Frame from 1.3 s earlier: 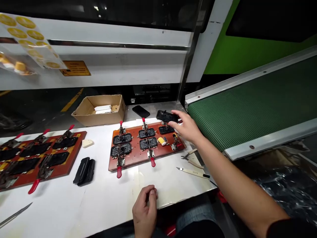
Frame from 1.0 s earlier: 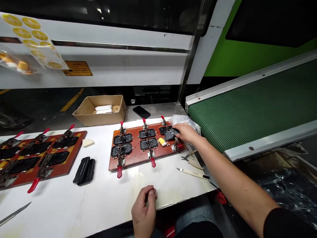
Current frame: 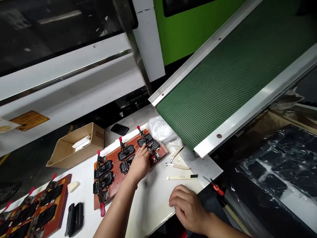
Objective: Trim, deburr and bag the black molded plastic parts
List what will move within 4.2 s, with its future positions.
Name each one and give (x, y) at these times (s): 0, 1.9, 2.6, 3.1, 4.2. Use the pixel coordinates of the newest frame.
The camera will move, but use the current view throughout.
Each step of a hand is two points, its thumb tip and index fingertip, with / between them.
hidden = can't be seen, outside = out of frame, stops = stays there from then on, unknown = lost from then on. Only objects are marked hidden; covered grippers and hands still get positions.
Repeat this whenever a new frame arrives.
red-handled toggle clamp: (141, 132) (141, 132) (143, 132) (137, 125) (140, 129)
right hand: (178, 204)/(172, 207) (143, 174)/(145, 176) (135, 133)/(139, 129) (126, 118)/(135, 122) (144, 144)/(147, 141)

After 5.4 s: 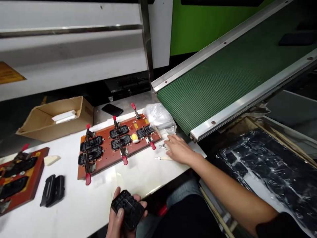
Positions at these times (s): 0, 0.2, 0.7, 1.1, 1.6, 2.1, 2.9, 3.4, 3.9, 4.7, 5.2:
black molded plastic part: (134, 193) (133, 216) (108, 233) outside outside (118, 228) (56, 231) (98, 220) (128, 212) (132, 226) (145, 229)
cream-handled flush cutters: (164, 146) (166, 147) (133, 213) outside (126, 230) (169, 151) (172, 148) stops
cream-handled craft knife: (165, 159) (165, 159) (165, 159) (165, 159) (165, 159) (165, 159) (162, 167) (165, 170) (150, 192) (134, 237) (152, 195)
right hand: (166, 152)/(162, 144) (171, 151)/(165, 141) (140, 224)/(123, 208) outside outside (169, 155)/(168, 149) (164, 172)/(162, 169) (166, 173)/(161, 170) (158, 196)/(146, 192) (144, 236)/(130, 234) (143, 207)/(151, 201)

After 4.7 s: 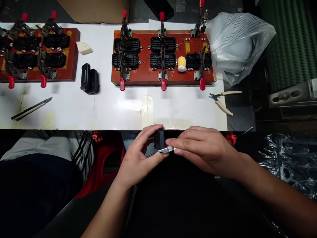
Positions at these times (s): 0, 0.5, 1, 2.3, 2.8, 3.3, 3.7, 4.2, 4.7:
black molded plastic part: (159, 139) (174, 148) (171, 138) (175, 137) (182, 146) (179, 141) (176, 142) (176, 140) (174, 140)
cream-handled craft knife: (173, 149) (199, 127) (198, 122) (193, 142) (204, 106) (209, 108) stops
left hand: (167, 152)/(163, 127) (179, 160)/(179, 133) (175, 146)/(165, 118) (180, 147)/(178, 124) (185, 157)/(188, 131) (175, 149)/(185, 127) (174, 152)/(171, 127) (174, 148)/(171, 135) (179, 150)/(174, 131)
right hand: (179, 153)/(166, 145) (183, 132)/(186, 132) (181, 137)/(179, 128) (193, 144)/(182, 135) (201, 108)/(197, 101) (189, 128)/(184, 125) (190, 142)/(182, 141) (187, 142)/(182, 145) (182, 143)/(176, 148)

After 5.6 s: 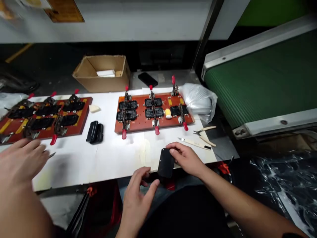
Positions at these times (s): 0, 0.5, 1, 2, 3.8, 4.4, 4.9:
black molded plastic part: (166, 163) (162, 158) (156, 158) (159, 153) (159, 159) (161, 153) (163, 153)
small yellow and white cylinder: (168, 114) (170, 113) (168, 122) (163, 142) (167, 153) (165, 146) (177, 163)
left hand: (159, 181)/(156, 170) (168, 172)/(157, 146) (167, 167)/(156, 144) (164, 161)/(156, 141) (167, 169)/(157, 144) (165, 160)/(160, 142) (165, 162)/(160, 143)
right hand: (169, 151)/(165, 149) (165, 114)/(170, 115) unknown

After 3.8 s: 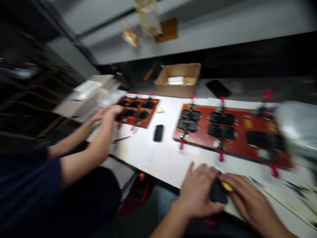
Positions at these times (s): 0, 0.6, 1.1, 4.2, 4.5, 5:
black molded plastic part: (218, 190) (218, 183) (222, 185) hidden (228, 175) (227, 180)
small yellow and white cylinder: (227, 186) (225, 175) (243, 211) (241, 129) stops
left hand: (227, 210)/(219, 171) (222, 195)/(221, 169) (223, 197)/(221, 170) unknown
right hand: (234, 198)/(222, 187) (233, 186)/(225, 178) (243, 206)/(234, 196) outside outside outside/(315, 131)

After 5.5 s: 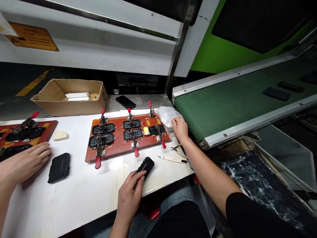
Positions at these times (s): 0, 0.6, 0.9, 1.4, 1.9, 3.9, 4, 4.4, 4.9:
black molded plastic part: (144, 170) (152, 167) (148, 170) (146, 176) (148, 190) hidden hidden hidden hidden
small clear plastic bag: (173, 122) (158, 178) (156, 174) (164, 167) (153, 176) hidden hidden hidden hidden
left hand: (143, 178)/(146, 173) (156, 177)/(154, 174) (153, 175)/(149, 178) (152, 180)/(141, 171) (152, 193)/(142, 186) unknown
right hand: (173, 121)/(172, 121) (156, 173)/(152, 173) (159, 172)/(158, 168) (167, 163)/(167, 164) (159, 177)/(153, 175) (248, 197)/(260, 211) (245, 190)/(258, 203) (177, 152)/(175, 147) (171, 156)/(169, 158)

